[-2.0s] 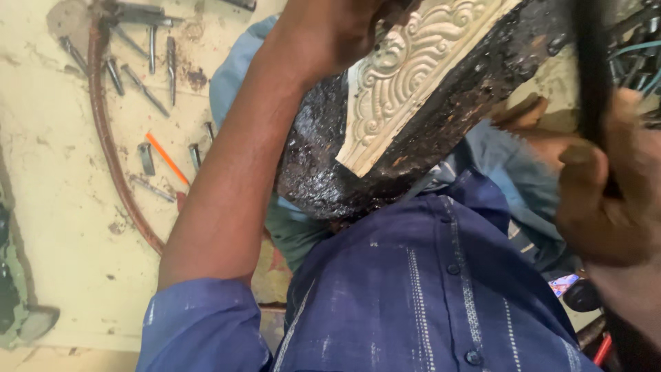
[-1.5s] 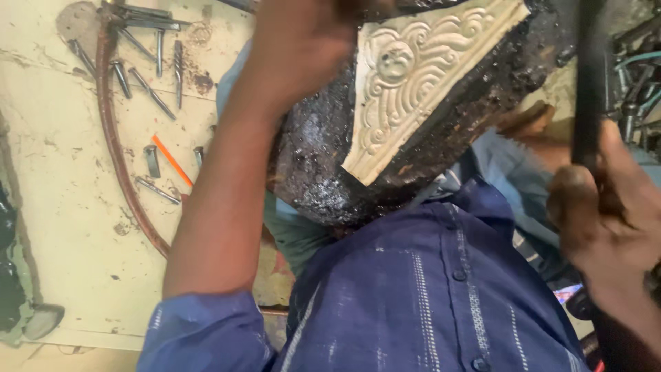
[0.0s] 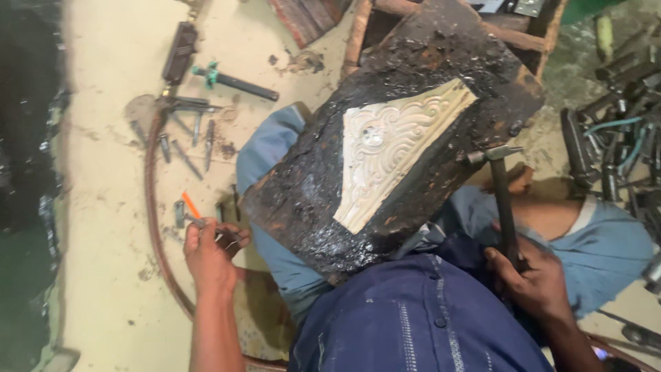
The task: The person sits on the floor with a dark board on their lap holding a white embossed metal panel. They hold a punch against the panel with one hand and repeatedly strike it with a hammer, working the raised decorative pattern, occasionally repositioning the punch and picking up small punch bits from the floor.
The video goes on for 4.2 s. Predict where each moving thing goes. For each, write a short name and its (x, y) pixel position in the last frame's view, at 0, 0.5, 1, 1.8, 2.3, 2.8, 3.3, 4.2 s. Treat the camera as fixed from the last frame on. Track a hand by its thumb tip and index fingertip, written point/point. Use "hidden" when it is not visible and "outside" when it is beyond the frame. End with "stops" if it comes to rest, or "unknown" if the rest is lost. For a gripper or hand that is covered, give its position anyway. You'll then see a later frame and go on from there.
dark pitch-coated board with white embossed panel: (395, 143) (401, 145) (425, 131) (477, 121) (493, 147) stops
hammer with dark handle: (504, 207) (501, 173) hidden hidden (514, 225) (489, 195) (545, 177) (533, 111)
thick flat steel punch: (180, 214) (180, 214) (180, 214) (189, 205) (158, 204) (408, 50) (477, 34) (469, 44)
slender steel punch: (210, 228) (256, 163) (258, 198) (261, 233) hidden hidden hidden hidden
left hand: (212, 221)/(214, 224) (260, 164)/(267, 159) (406, 185)/(398, 180) (193, 211)/(179, 203) (166, 211)/(163, 212) (372, 58)/(380, 40) (429, 37)/(421, 33) (418, 42)/(428, 39)
right hand: (490, 255)/(495, 231) (475, 198)/(464, 171) (362, 123)/(346, 95) (519, 233)/(513, 216) (514, 276)/(510, 254) (496, 252)/(497, 228) (537, 238)/(544, 210) (543, 167)/(563, 130)

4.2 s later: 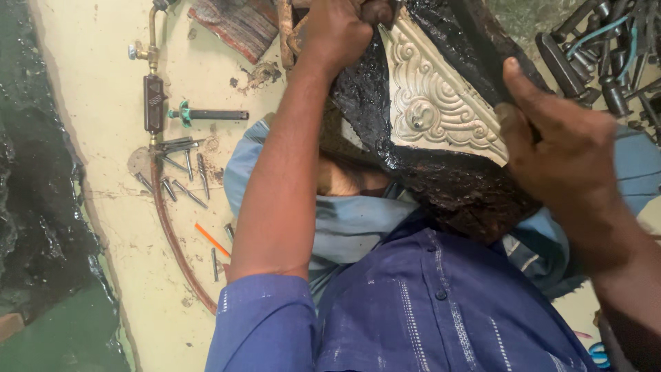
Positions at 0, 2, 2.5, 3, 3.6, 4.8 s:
hammer with dark handle: (485, 52) (492, 74) (489, 77) (534, 88) (536, 83) (491, 84)
right hand: (514, 106)/(521, 62) (522, 145)/(528, 102) (518, 144)/(523, 105) (525, 140)/(545, 103) (535, 136)/(554, 91) (507, 145)/(515, 103)

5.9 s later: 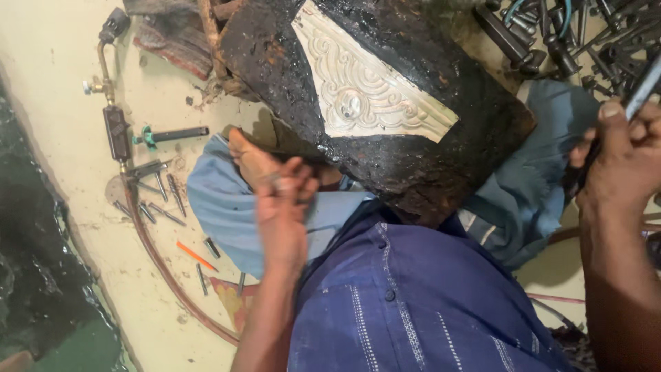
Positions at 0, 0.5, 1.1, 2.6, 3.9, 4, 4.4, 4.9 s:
dark pitch-coated board with white embossed panel: (376, 91) (356, 82) (273, 128) stops
hammer with dark handle: (638, 95) (527, 13) (410, 76) outside hidden hidden outside outside
thick flat steel punch: (277, 183) (295, 151) (190, 153) (302, 1) (300, 4) (301, 4) (302, 8) (295, 15)
left hand: (286, 183)/(287, 173) (305, 149)/(310, 140) (203, 134)/(194, 139) outside/(295, 10) outside/(299, 13) outside/(298, 14) outside/(295, 19) (312, 3)/(278, 22)
right hand: (608, 107)/(620, 113) (502, 66)/(495, 58) (411, 167)/(410, 149) outside outside outside outside outside

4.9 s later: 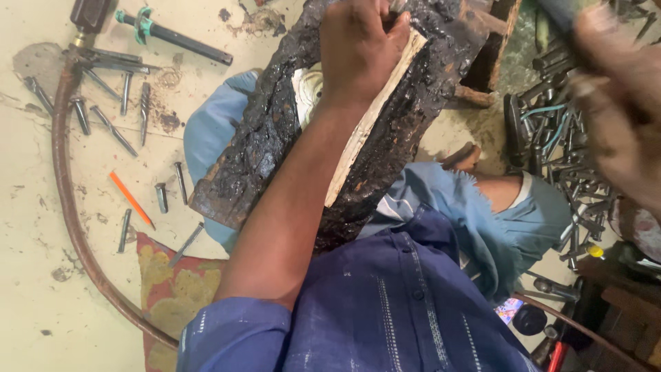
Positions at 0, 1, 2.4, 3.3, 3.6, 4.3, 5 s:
hammer with dark handle: (560, 19) (458, 51) (417, 166) (484, 127) (460, 144) (422, 129) hidden
thick flat steel punch: (393, 12) (388, 28) (185, 144) (361, 81) (360, 87) (348, 94) (340, 107)
left hand: (409, 12)/(379, 8) (395, 37)/outside (186, 143)/(164, 116) (356, 81)/(367, 69) (358, 84)/(364, 76) (351, 98)/(358, 83) (337, 108)/(344, 94)
right hand: (570, 88)/(559, 43) (511, 128)/(509, 60) (438, 222)/(434, 184) (496, 183)/(506, 144) (464, 183)/(471, 146) (465, 179)/(465, 154) (477, 235)/(486, 209)

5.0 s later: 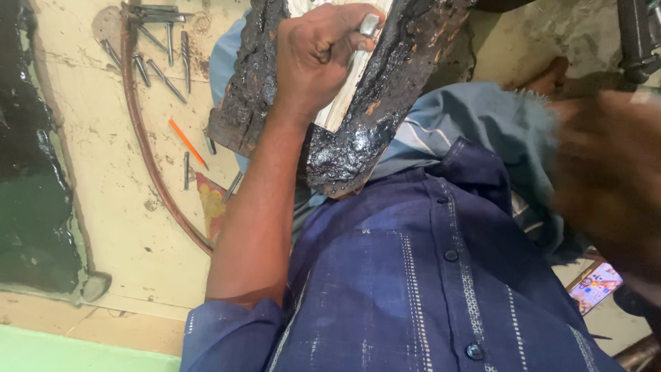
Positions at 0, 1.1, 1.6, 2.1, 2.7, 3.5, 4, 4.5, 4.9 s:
hammer with dark handle: hidden (449, 68) (426, 87) (481, 95) (452, 111) (432, 125) (402, 133) (403, 142) (413, 132)
thick flat steel punch: (367, 28) (354, 56) (347, 71) (347, 77) (338, 96) (333, 114) (327, 124) (328, 130) (326, 132)
left hand: (364, 30)/(370, 10) (352, 47)/(361, 42) (349, 61)/(354, 52) (342, 70)/(350, 63) (335, 87)/(348, 78) (330, 105)/(340, 96) (321, 116)/(337, 107) (328, 122)/(339, 109) (328, 120)/(336, 118)
right hand: (546, 176)/(558, 138) (514, 136)/(511, 114) (507, 150)/(497, 123) (513, 147)/(504, 116) (500, 170)/(489, 138) (506, 181)/(494, 151) (494, 189)/(463, 159) (484, 193)/(464, 161) (494, 192)/(478, 159)

